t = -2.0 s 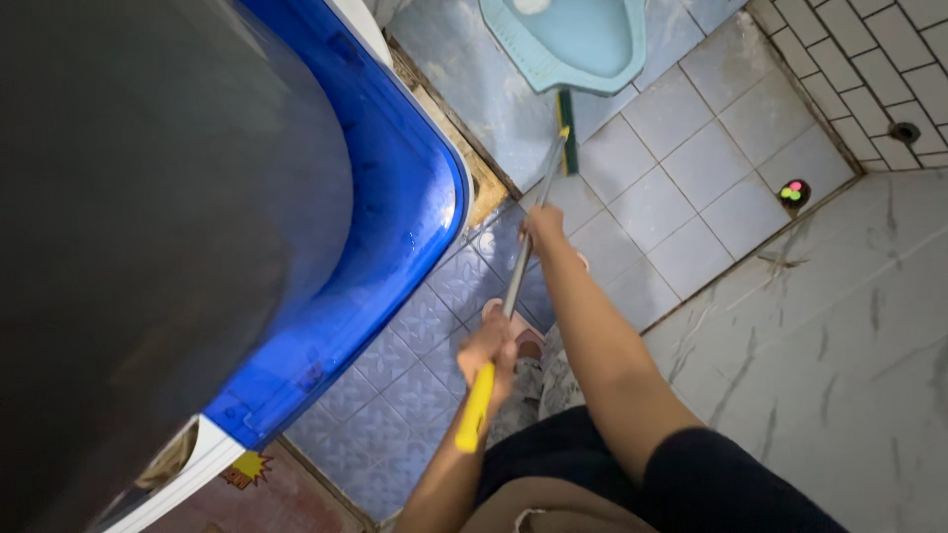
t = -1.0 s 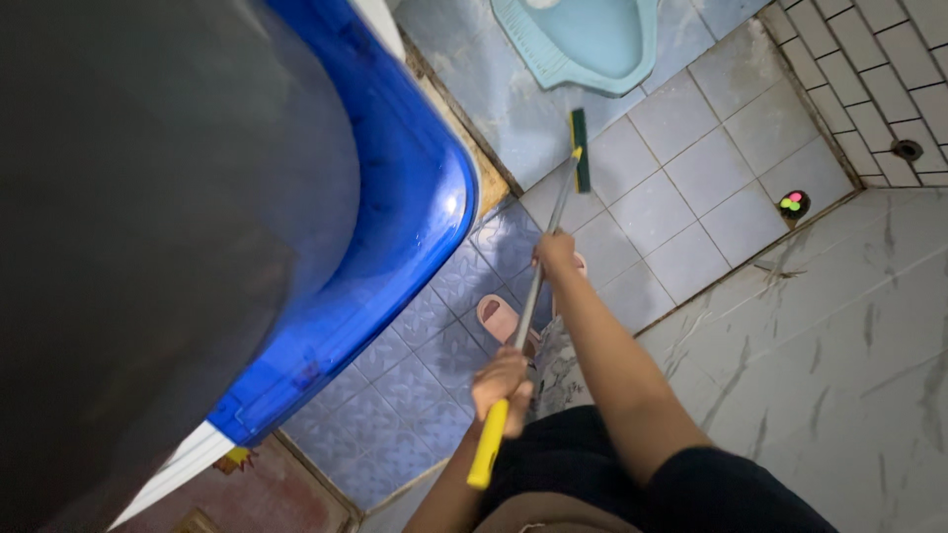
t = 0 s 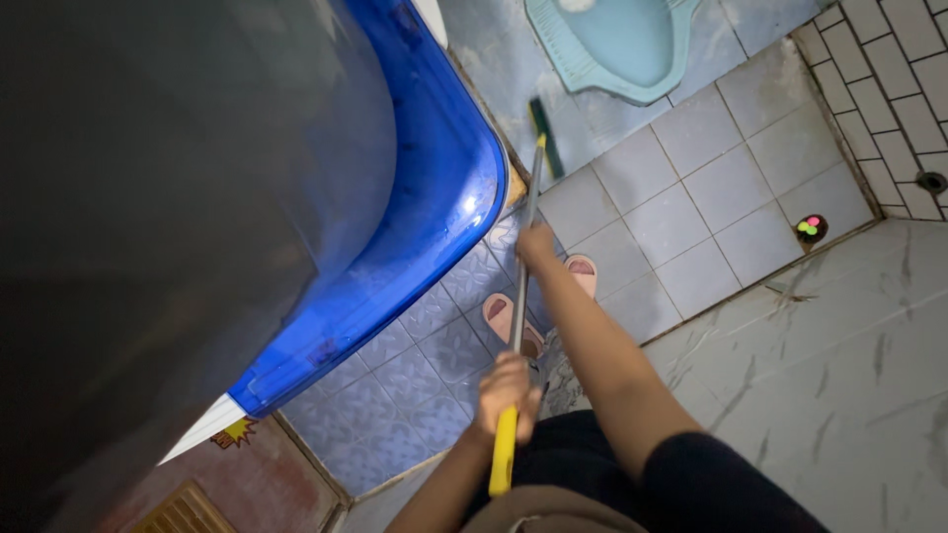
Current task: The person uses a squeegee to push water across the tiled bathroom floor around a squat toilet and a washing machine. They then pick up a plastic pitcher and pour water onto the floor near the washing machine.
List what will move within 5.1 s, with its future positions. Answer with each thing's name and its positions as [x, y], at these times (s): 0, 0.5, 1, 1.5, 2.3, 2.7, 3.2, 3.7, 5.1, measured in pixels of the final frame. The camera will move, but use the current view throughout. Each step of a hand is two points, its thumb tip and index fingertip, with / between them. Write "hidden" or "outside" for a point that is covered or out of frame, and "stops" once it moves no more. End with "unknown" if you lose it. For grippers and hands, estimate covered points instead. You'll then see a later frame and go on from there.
long-handled green and yellow squeegee: [524, 274] [521, 269] [531, 260] [526, 257] [573, 206] [602, 188] [857, 13] outside outside
left hand: [532, 388]/[523, 397] [547, 382]/[530, 403] [569, 400]/[549, 409] [560, 390]/[537, 397] [645, 276]/[645, 262] [701, 185]/[673, 181] [662, 41]/[655, 5] unknown
right hand: [524, 225]/[520, 228] [519, 223]/[516, 227] [525, 215]/[520, 220] [519, 216]/[538, 204] [650, 313]/[664, 287] [688, 234]/[705, 246] unknown

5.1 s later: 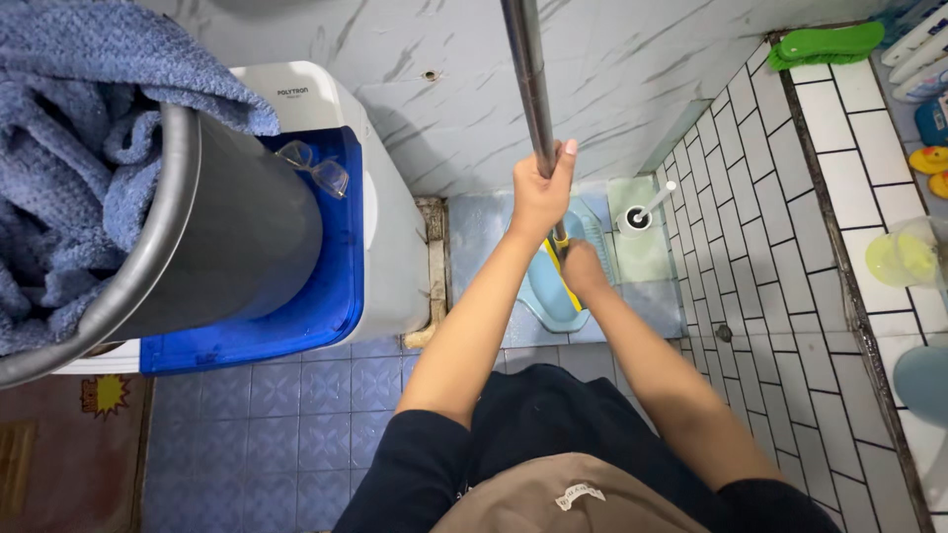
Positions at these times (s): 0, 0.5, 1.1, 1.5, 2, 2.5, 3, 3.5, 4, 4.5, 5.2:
long-handled green and yellow squeegee: [547, 163] [549, 169] [523, 308] [522, 323] [503, 315] [496, 307] [493, 289] [480, 273] [475, 259] [475, 249] [488, 292]
left hand: [572, 148]/[561, 178] [549, 214]/[547, 205] [522, 303]/[526, 284] [527, 336]/[535, 329] [531, 357]/[527, 349] [525, 339]/[521, 336] [517, 326]/[512, 327] [494, 306]/[499, 302] [490, 285]/[490, 287] [493, 284]/[488, 280] [500, 322]/[506, 322]
right hand: [560, 252]/[566, 253] [695, 147]/[624, 115] [531, 306]/[522, 306] [543, 358]/[542, 346] [529, 357]/[533, 359] [519, 341]/[523, 354] [518, 340]/[519, 347] [502, 320]/[502, 328] [487, 303]/[488, 310] [492, 298]/[491, 306] [510, 340]/[508, 349]

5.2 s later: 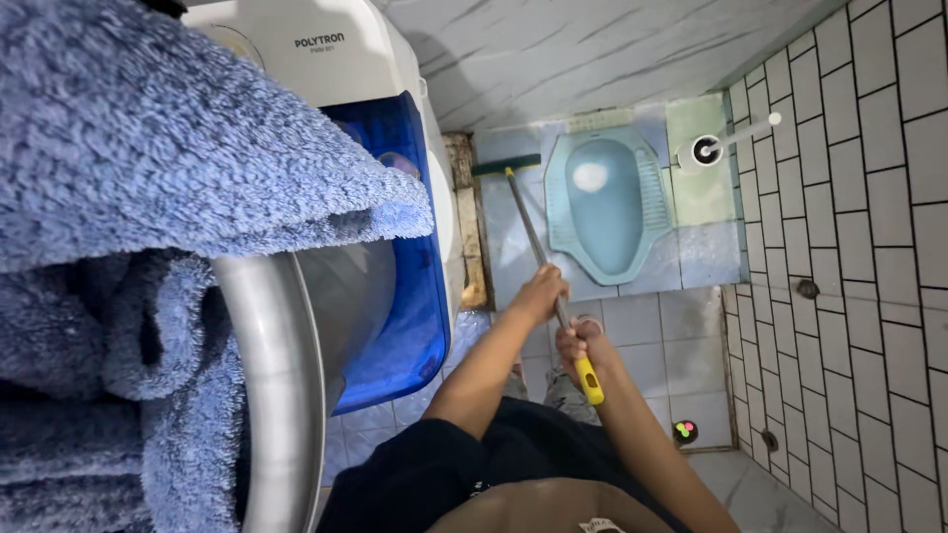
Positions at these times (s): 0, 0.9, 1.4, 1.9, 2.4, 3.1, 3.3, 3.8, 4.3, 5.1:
long-handled green and yellow squeegee: [542, 264] [542, 304] [555, 321] [560, 332] [574, 329] [547, 327] [552, 319] [544, 318] [540, 332] [536, 333]
left hand: [555, 295]/[562, 295] [552, 330]/[561, 326] [576, 330]/[574, 327] [566, 338]/[572, 333] [599, 327]/[580, 327] [562, 331]/[550, 319] [564, 330]/[548, 312] [558, 332]/[537, 308] [555, 344]/[534, 319] [549, 342]/[537, 319]
right hand: [571, 317]/[572, 327] [571, 361]/[573, 373] [588, 370]/[593, 379] [594, 376]/[605, 393] [607, 369]/[601, 372] [582, 386]/[574, 375] [573, 386]/[565, 378] [571, 384]/[566, 374] [575, 399]/[578, 419] [570, 400]/[568, 413]

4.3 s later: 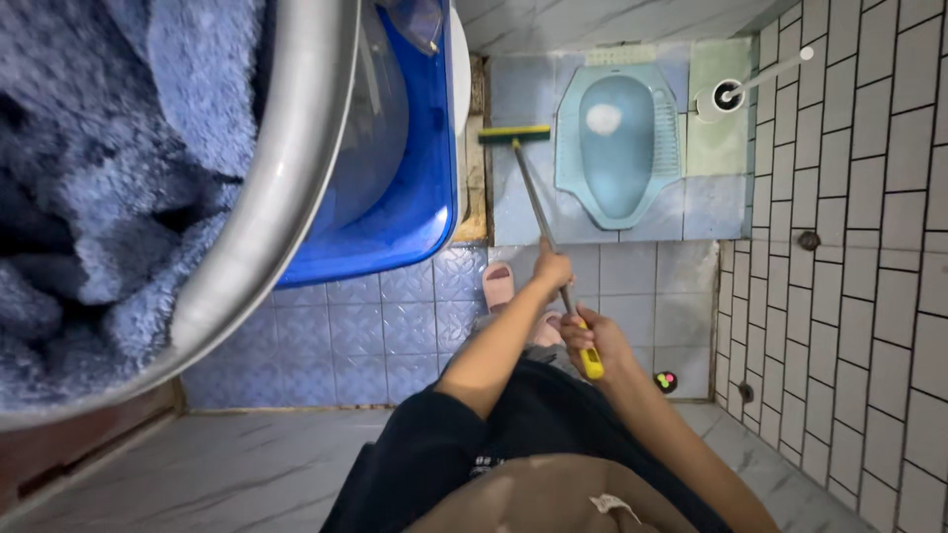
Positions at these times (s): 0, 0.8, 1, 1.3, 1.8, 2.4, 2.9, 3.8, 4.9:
long-handled green and yellow squeegee: [548, 241] [544, 243] [550, 246] [548, 245] [551, 240] [545, 244] [548, 249] [549, 262] [553, 262]
left hand: [563, 259]/[543, 235] [557, 256]/[546, 234] [572, 280]/[547, 253] [573, 277]/[554, 258] [574, 275]/[546, 246] [570, 293]/[542, 260] [571, 297]/[543, 260] [571, 277]/[539, 254] [573, 291]/[569, 292]
right hand: [579, 303]/[580, 321] [573, 307]/[570, 319] [571, 352]/[590, 320] [581, 354]/[590, 320] [559, 335]/[585, 313] [560, 335]/[580, 319] [568, 351]/[578, 314] [573, 347]/[581, 311] [579, 317]/[580, 332]

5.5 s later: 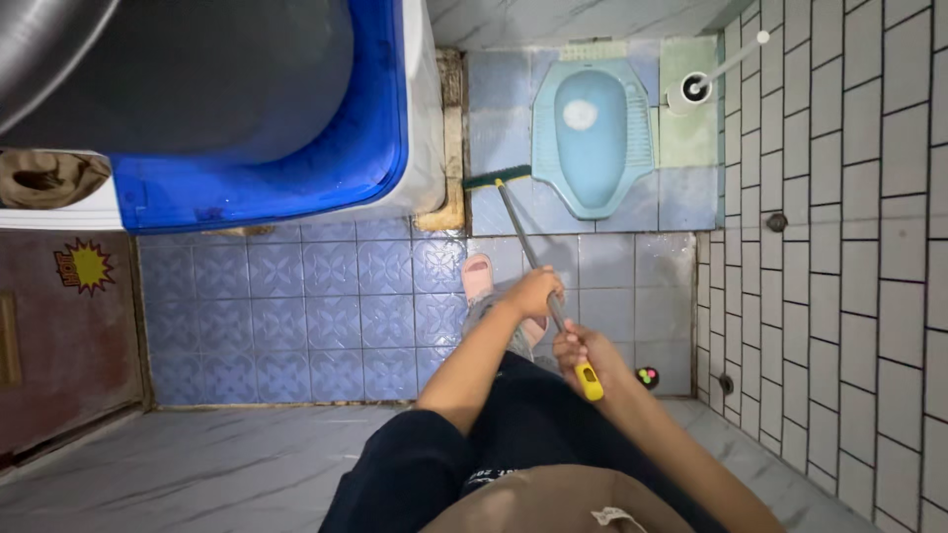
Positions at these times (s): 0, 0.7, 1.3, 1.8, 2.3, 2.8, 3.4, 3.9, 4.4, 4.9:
long-handled green and yellow squeegee: [538, 272] [538, 274] [522, 246] [540, 261] [542, 305] [524, 260] [509, 245] [500, 316] [499, 362] [502, 333]
left hand: [558, 305]/[557, 301] [559, 300]/[561, 300] [551, 279]/[540, 278] [554, 283]/[558, 281] [558, 325]/[561, 324] [543, 295]/[543, 293] [513, 289]/[519, 288] [506, 354]/[512, 352] [502, 396]/[512, 385] [507, 359]/[514, 358]
right hand: [569, 325]/[568, 327] [573, 324]/[576, 336] [550, 308]/[542, 322] [574, 307]/[582, 321] [583, 358]/[590, 371] [557, 344]/[560, 365] [529, 346]/[524, 365] [527, 423]/[528, 450] [529, 460]/[528, 483] [522, 427]/[521, 449]

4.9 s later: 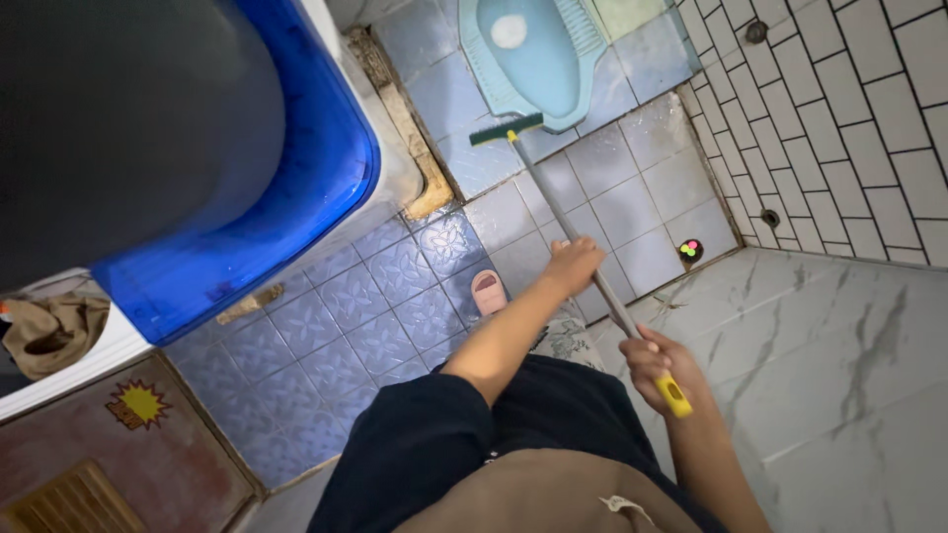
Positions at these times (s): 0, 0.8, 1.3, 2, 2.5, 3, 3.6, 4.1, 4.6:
long-handled green and yellow squeegee: [578, 246] [565, 232] [555, 152] [559, 73] [545, 10] outside outside outside outside
left hand: [590, 269]/[597, 265] [569, 243]/[578, 233] [584, 166]/[579, 147] [589, 96]/[568, 106] [575, 60]/[560, 71] [552, 25]/[537, 34] outside/[528, 8] [553, 60]/[545, 42] [557, 33]/[544, 25]
right hand: [641, 322]/[650, 341] [619, 271]/[595, 255] [652, 167]/[637, 202] [616, 133]/[620, 138] [609, 109]/[614, 116] [574, 55]/[573, 75] [516, 33]/[523, 44] [576, 23]/[582, 54] [559, 2]/[567, 33]

